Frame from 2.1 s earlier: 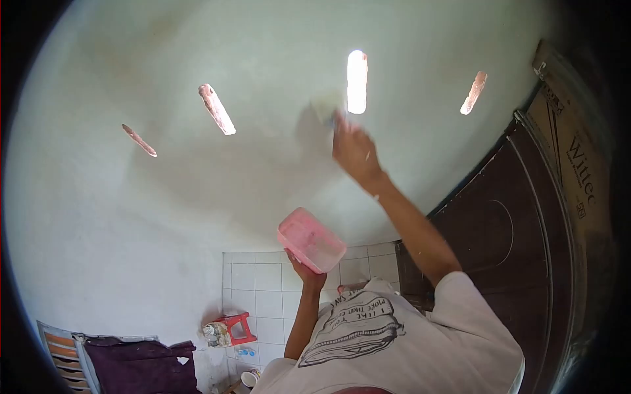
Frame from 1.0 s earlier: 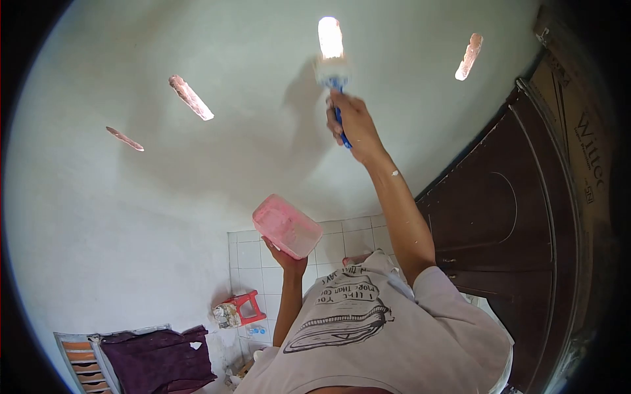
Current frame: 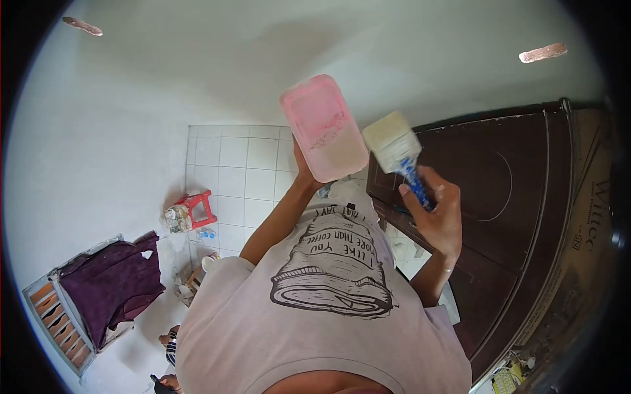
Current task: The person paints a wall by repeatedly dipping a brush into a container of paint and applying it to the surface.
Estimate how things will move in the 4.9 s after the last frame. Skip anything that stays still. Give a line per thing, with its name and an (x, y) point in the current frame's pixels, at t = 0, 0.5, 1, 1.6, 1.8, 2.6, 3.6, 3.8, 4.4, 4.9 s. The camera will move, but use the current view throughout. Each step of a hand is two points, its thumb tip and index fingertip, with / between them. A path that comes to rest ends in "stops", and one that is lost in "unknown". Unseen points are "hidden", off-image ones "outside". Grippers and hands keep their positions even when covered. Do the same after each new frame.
pink plastic paint container: (324, 128) (347, 143) (331, 136) (298, 137) (291, 145) (279, 138) (279, 135) stops
paintbrush with blue handle: (402, 162) (361, 178) (364, 181) (381, 129) (386, 80) (388, 16) (375, 32) outside (402, 10) (400, 28)
left hand: (305, 127)/(337, 115) (305, 135)/(340, 125) (292, 133)/(321, 119) (260, 139)/(283, 119) (254, 149)/(276, 127) (243, 147)/(263, 125) (243, 141)/(261, 120) unknown
right hand: (410, 184)/(414, 175) (373, 193)/(378, 188) (381, 197)/(380, 194) (384, 151)/(390, 126) (384, 101)/(393, 77) (386, 37)/(394, 15) (381, 51)/(380, 33) (403, 21)/outside (405, 38)/(405, 17) (406, 47)/(407, 31)

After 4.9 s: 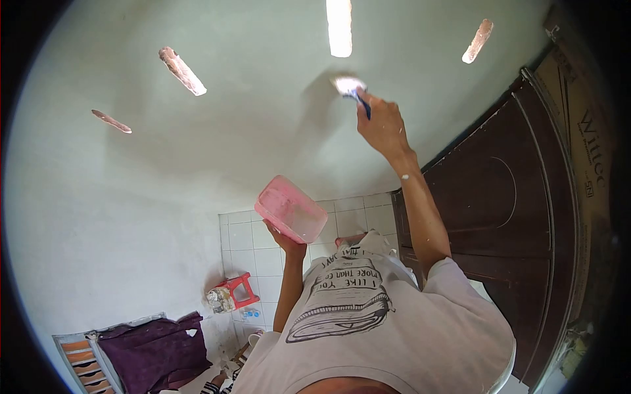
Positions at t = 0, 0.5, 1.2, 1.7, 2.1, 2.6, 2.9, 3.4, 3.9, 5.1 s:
paintbrush with blue handle: (354, 94) (362, 117) (348, 81) (336, 78) (334, 112) (326, 123) (311, 27) (321, 108) (332, 118) (352, 153)
right hand: (363, 107)/(361, 93) (372, 126)/(370, 111) (353, 100)/(353, 82) (345, 103)/(342, 84) (342, 126)/(337, 112) (332, 131)/(330, 119) (323, 61)/(319, 28) (328, 119)/(327, 107) (333, 134)/(331, 118) (350, 158)/(349, 147)

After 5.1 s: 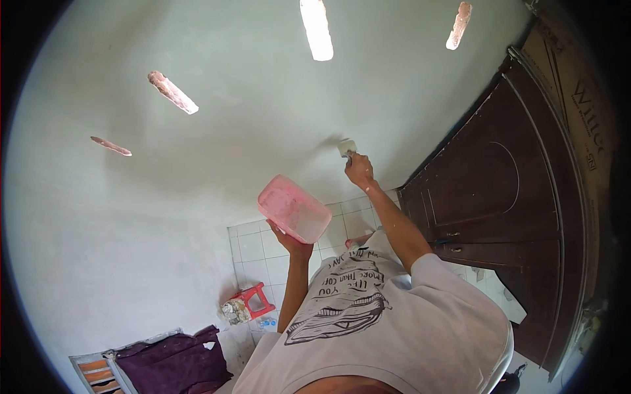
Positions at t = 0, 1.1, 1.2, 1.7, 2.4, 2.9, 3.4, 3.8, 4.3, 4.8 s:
pink plastic paint container: (295, 210) (382, 178) (387, 179) (397, 192) (406, 190) (404, 199) (392, 199) (397, 200) (401, 201) (406, 199)
paintbrush with blue handle: (349, 154) (440, 189) (437, 197) (435, 213) (436, 211) (434, 203) (416, 208) (419, 200) (424, 197) (433, 192)
left hand: (268, 222)/(282, 202) (359, 177)/(384, 166) (361, 178)/(387, 165) (370, 196)/(390, 182) (378, 189)/(400, 178) (376, 197)/(392, 185) (367, 197)/(383, 187) (369, 196)/(388, 184) (375, 196)/(394, 185) (379, 193)/(397, 186)
right hand: (348, 160)/(345, 148) (455, 208)/(448, 189) (453, 213)/(445, 198) (447, 223)/(439, 212) (447, 221)/(441, 211) (446, 215)/(438, 202) (430, 219)/(422, 210) (433, 212)/(424, 199) (439, 209)/(430, 198) (445, 204)/(439, 192)

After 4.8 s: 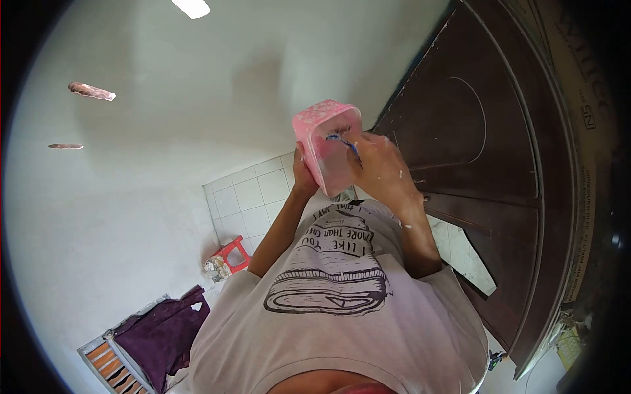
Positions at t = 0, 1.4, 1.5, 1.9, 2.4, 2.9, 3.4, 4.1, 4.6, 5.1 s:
pink plastic paint container: (328, 145) (329, 137) (324, 134) (316, 130) (307, 131) (306, 136) (309, 139) (316, 138) (319, 142) (315, 135)
paintbrush with blue handle: (338, 136) (339, 115) (333, 115) (329, 118) (321, 131) (312, 147) (318, 151) (326, 123) (322, 140) (323, 158)
left hand: (292, 140)/(319, 130) (298, 129)/(326, 121) (297, 129)/(324, 121) (286, 126)/(319, 117) (274, 125)/(312, 115) (275, 129)/(312, 120) (278, 129)/(313, 120) (280, 130)/(311, 118) (281, 131)/(314, 121) (281, 130)/(317, 120)
right hand: (356, 150)/(348, 136) (353, 131)/(345, 121) (348, 123)/(342, 112) (346, 135)/(340, 126) (335, 147)/(328, 136) (327, 156)/(317, 146) (334, 159)/(325, 152) (341, 137)/(335, 128) (338, 158)/(329, 147) (338, 167)/(331, 156)

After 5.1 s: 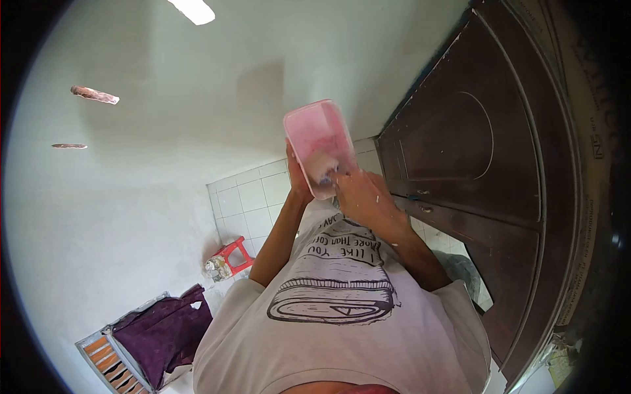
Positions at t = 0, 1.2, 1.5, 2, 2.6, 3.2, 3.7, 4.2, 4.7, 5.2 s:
pink plastic paint container: (319, 148) (271, 160) (249, 183) (234, 198) (232, 199) (234, 203) (226, 206) (219, 205) (215, 217) (205, 222)
paintbrush with blue handle: (327, 174) (353, 129) (293, 122) (232, 67) (219, 57) (230, 56) (263, 91) (254, 96) (190, 63) (254, 110)
left hand: (286, 142)/(322, 133) (241, 166)/(264, 149) (224, 191)/(242, 171) (216, 206)/(228, 187) (215, 207)/(229, 189) (208, 212)/(224, 191) (206, 213)/(217, 192) (199, 215)/(209, 192) (196, 231)/(204, 209) (189, 235)/(196, 213)
right hand: (342, 184)/(335, 172) (355, 132)/(349, 138) (296, 126)/(293, 133) (230, 81)/(235, 91) (220, 70)/(224, 88) (231, 72)/(238, 87) (262, 91)/(261, 106) (252, 102)/(257, 109) (190, 73)/(196, 92) (252, 114)/(254, 126)

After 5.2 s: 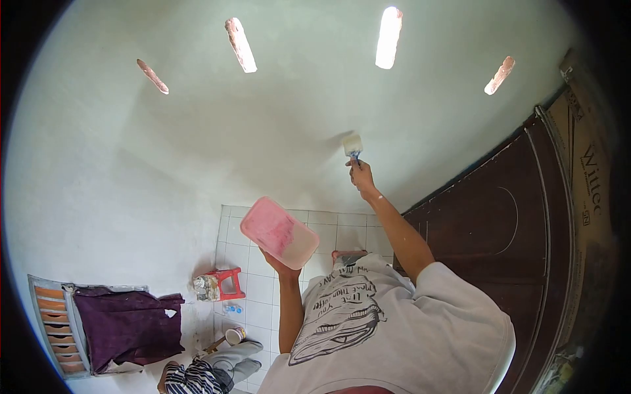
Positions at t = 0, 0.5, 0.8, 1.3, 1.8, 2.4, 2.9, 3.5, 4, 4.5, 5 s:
pink plastic paint container: (280, 232) (288, 218) (287, 218) (290, 222) (295, 221) (315, 205) (335, 192) (355, 193) (352, 204) (324, 210) (316, 213)
paintbrush with blue handle: (354, 154) (358, 120) (359, 152) (358, 138) (376, 113) (407, 126) (409, 140) (395, 167) (409, 90) (382, 120) (368, 160)
left hand: (258, 239)/(272, 220) (267, 221)/(282, 203) (266, 222)/(281, 205) (269, 225)/(284, 209) (274, 223)/(290, 209) (297, 205)/(314, 194) (317, 189)/(335, 180) (337, 194)/(353, 182) (333, 206)/(346, 192) (304, 213)/(319, 197) (294, 217)/(310, 201)
right hand: (352, 156)/(346, 166) (356, 127)/(356, 133) (355, 146)/(348, 154) (357, 143)/(357, 146) (376, 120)/(368, 135) (408, 133)/(400, 145) (408, 141)/(402, 152) (395, 162)/(390, 172) (409, 98)/(401, 114) (383, 124)/(376, 145) (366, 158)/(360, 170)

